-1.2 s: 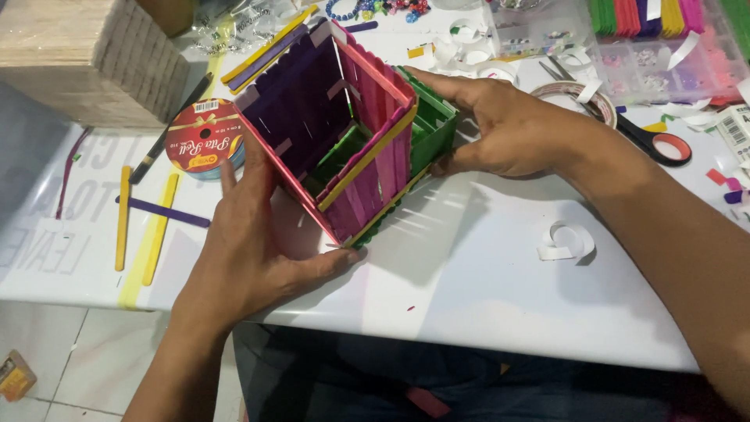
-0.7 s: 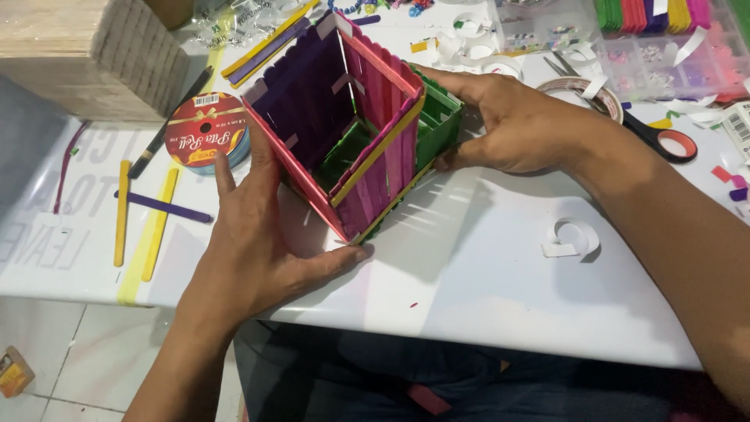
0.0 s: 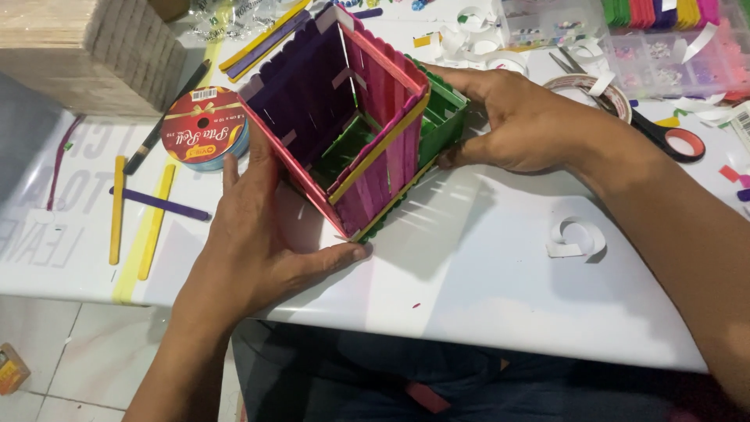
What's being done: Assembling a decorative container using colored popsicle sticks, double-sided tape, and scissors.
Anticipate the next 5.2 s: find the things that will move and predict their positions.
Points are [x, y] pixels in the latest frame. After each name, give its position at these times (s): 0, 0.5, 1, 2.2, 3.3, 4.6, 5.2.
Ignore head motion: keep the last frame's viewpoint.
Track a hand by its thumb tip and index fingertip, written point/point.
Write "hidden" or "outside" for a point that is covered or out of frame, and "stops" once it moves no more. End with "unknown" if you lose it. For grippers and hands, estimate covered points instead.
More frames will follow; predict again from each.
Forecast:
colorful popsicle stick container: [356, 129] [356, 127] [353, 133] [388, 108] [390, 107] [366, 60] [366, 48]
left hand: [368, 253]/[279, 103] [367, 260]/[211, 95] [354, 254]/[271, 103] [356, 207]/[269, 21] [359, 209]/[256, 21] [321, 173]/[322, 89] [295, 152]/[290, 29]
right hand: [433, 167]/[395, 83] [445, 175]/[413, 59] [468, 194]/[421, 74] [490, 183]/[475, 24] [482, 188]/[447, 81] [481, 155]/[455, 50] [472, 158]/[443, 44]

